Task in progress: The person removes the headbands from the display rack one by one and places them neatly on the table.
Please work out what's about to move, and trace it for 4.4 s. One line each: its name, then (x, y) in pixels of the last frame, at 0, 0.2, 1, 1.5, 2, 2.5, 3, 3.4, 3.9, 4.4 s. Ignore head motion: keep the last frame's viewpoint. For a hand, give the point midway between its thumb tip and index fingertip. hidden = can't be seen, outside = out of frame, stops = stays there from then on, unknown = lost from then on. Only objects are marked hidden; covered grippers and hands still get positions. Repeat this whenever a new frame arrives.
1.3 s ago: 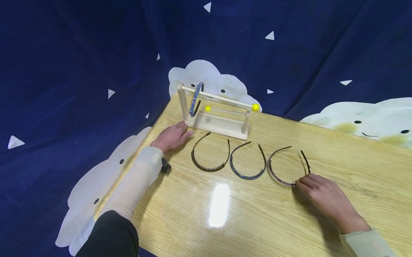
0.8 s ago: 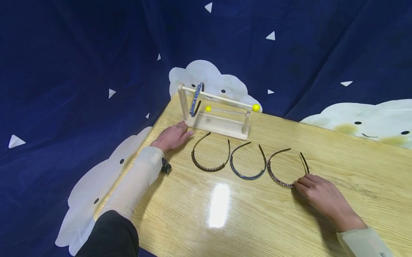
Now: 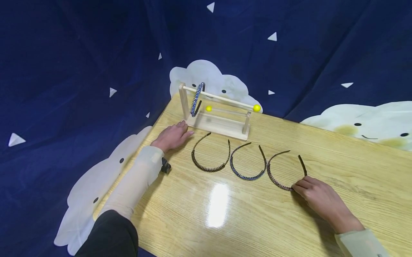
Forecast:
right hand: (299, 188) (299, 188) (287, 174) (259, 155) (238, 135) (222, 122) (207, 113) (202, 112) (195, 108) (196, 106)

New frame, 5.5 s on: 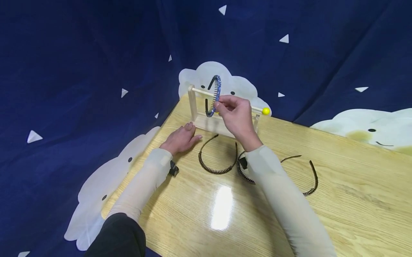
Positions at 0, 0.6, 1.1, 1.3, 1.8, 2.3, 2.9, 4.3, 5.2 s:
bright blue sparkly headband: (214, 96) (219, 104) (236, 120) (244, 128) (262, 140) (282, 152) (309, 162) (344, 188) (346, 190)
right hand: (217, 103) (226, 116) (244, 140) (252, 148) (272, 163) (295, 176) (320, 185) (350, 214) (346, 214)

